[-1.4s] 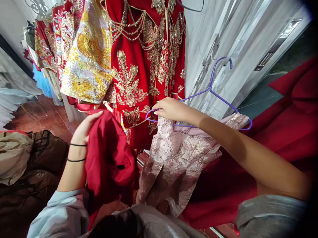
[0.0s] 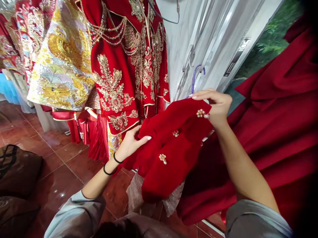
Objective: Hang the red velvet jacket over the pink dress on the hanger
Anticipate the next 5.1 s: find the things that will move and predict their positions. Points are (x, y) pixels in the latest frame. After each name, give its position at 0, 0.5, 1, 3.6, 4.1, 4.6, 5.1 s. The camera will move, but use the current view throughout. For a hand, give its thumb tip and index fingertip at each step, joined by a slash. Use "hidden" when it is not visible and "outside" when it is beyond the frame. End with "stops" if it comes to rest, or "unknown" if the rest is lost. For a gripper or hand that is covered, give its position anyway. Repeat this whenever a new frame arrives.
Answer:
red velvet jacket: (166, 149) (155, 143) (157, 149) (155, 128) (161, 128) (171, 136) (174, 137)
pink brocade dress: (171, 200) (171, 200) (171, 200) (183, 162) (180, 163) (160, 185) (160, 185)
purple wire hanger: (194, 86) (194, 86) (194, 86) (189, 100) (189, 97) (188, 95) (188, 95)
left hand: (150, 135)/(147, 128) (144, 140)/(131, 128) (162, 126)/(151, 113) (222, 131)/(211, 131) (216, 127)/(209, 129) (192, 127)/(194, 126) (163, 121)/(155, 121)
right hand: (192, 101)/(191, 103) (176, 113)/(179, 111) (172, 118)/(175, 119) (237, 111)/(236, 106) (267, 127)/(260, 122) (184, 152)/(189, 145) (226, 126)/(222, 121)

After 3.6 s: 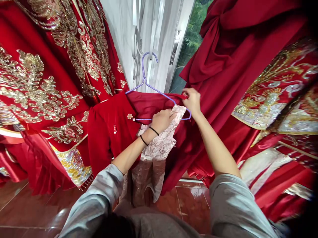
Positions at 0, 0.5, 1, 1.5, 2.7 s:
red velvet jacket: (122, 126) (128, 124) (139, 129) (142, 129) (146, 133)
pink brocade dress: (155, 149) (153, 151) (141, 181) stops
left hand: (177, 113)/(170, 114) (173, 110)/(168, 113) (155, 116)/(157, 114) (128, 117)/(118, 118) (152, 119)/(150, 124)
right hand: (183, 94)/(182, 90) (201, 103)/(197, 100) (154, 141)/(157, 132) (179, 107)/(176, 104) (151, 137)/(147, 137)

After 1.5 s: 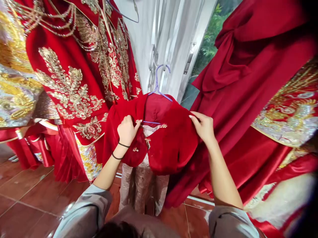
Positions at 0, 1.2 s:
left hand: (139, 121)/(131, 121) (161, 124)/(160, 129)
right hand: (190, 115)/(187, 111) (159, 141)/(156, 141)

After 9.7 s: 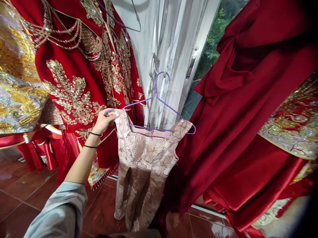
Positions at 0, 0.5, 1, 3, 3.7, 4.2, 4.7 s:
pink brocade dress: (145, 162) (148, 161) (150, 162) (150, 189) (144, 162) (159, 160) (157, 158)
left hand: (119, 116)/(116, 111) (119, 119)/(117, 116) (127, 114)/(126, 115) (118, 158)/(116, 159) (126, 115)/(123, 115) (127, 117)/(124, 116) (126, 116)/(124, 114)

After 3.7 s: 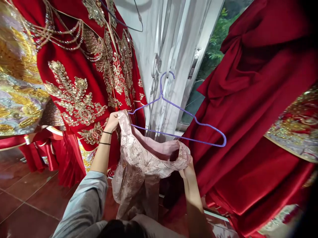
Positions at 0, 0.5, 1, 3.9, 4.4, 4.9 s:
red velvet jacket: hidden hidden hidden hidden (160, 171) (183, 164)
pink brocade dress: (147, 165) (163, 163) (160, 162) (132, 149) stops
right hand: (178, 154)/(180, 147) (207, 143)/(207, 137) (194, 125)/(196, 128) unknown

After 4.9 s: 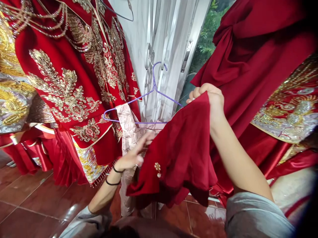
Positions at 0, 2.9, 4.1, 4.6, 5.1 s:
red velvet jacket: (179, 152) (119, 123) (121, 142) (123, 140) (135, 129)
left hand: (146, 158)/(153, 132) (131, 110)/(135, 119) (136, 102)/(134, 105) (135, 101)/(130, 102) (138, 100)/(129, 103)
right hand: (198, 94)/(204, 96) (129, 86)/(129, 83) unknown

